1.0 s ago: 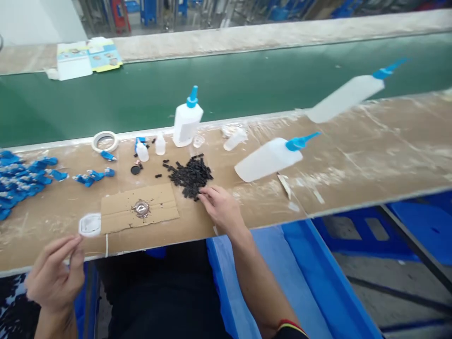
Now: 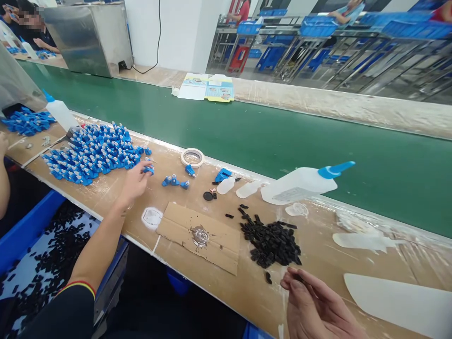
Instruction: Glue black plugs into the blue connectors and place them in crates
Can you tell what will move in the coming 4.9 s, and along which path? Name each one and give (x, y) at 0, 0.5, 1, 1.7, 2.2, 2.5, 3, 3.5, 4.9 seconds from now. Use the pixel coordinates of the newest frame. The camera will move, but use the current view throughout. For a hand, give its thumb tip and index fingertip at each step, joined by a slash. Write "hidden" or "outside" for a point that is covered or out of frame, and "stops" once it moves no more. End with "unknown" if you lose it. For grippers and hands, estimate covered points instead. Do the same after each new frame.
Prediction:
blue connector with white tip: (148, 169) hidden hidden (176, 250) (178, 241) (183, 244) (206, 258) (203, 264) outside
small black plug: (295, 277) hidden hidden (217, 241) (207, 233) (217, 233) (223, 263) (214, 265) hidden
right hand: (293, 276)/(302, 270) (197, 273)/(196, 273) (196, 276)/(192, 269) (221, 250)/(217, 251) (213, 238)/(207, 237) (221, 241)/(216, 239) (225, 270)/(223, 268) (216, 282)/(205, 277) outside

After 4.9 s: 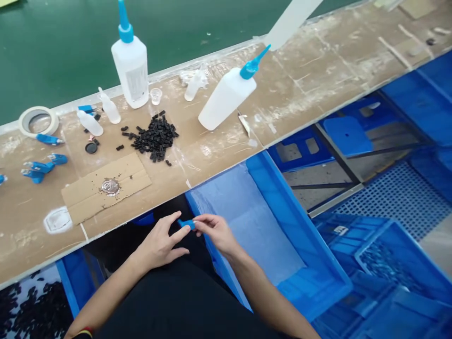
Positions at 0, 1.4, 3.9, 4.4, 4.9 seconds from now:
left hand: (185, 245)/(189, 227) (166, 232)/(170, 224) (151, 244)/(156, 235) unknown
right hand: (194, 221)/(192, 220) (198, 192)/(198, 190) (165, 164)/(165, 163) (167, 172)/(165, 169) unknown

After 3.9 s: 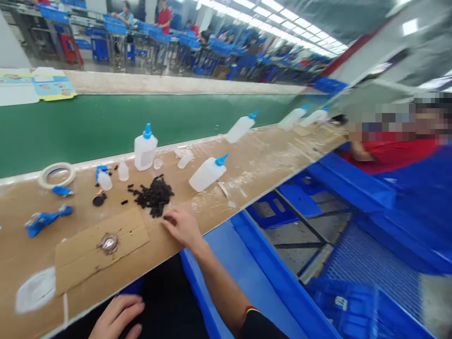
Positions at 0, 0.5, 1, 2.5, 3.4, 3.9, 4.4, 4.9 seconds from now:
blue connector with white tip: (64, 211) (64, 211) (64, 211) hidden hidden (76, 302) (74, 306) (85, 293)
small black plug: hidden hidden hidden hidden (120, 290) (113, 250) (104, 252) (115, 241)
right hand: (162, 220)/(162, 219) (165, 229)/(163, 226) unknown

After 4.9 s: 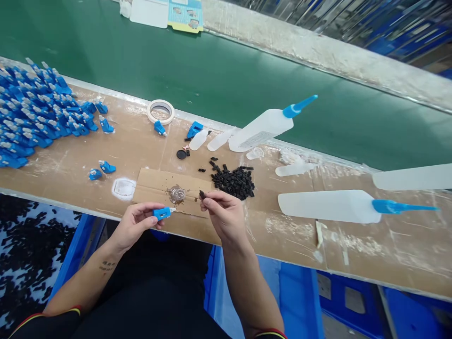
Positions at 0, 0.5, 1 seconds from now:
blue connector with white tip: (163, 214) (153, 210) (157, 211)
small black plug: (202, 195) (180, 196) (185, 197)
left hand: (159, 218)/(164, 207) (150, 212)/(154, 204) (154, 213)/(157, 205)
right hand: (202, 200)/(204, 196) (188, 201)/(181, 201) (190, 203)/(186, 203)

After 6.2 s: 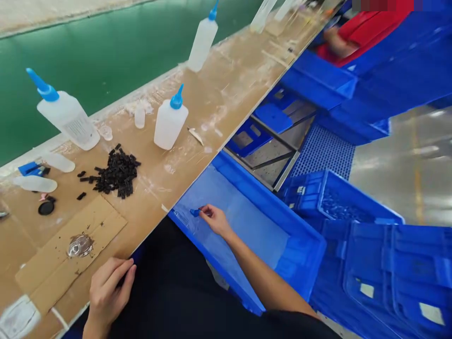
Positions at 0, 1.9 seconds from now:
left hand: (131, 264)/(135, 264) outside
right hand: (199, 211)/(201, 213) (139, 212)/(133, 215)

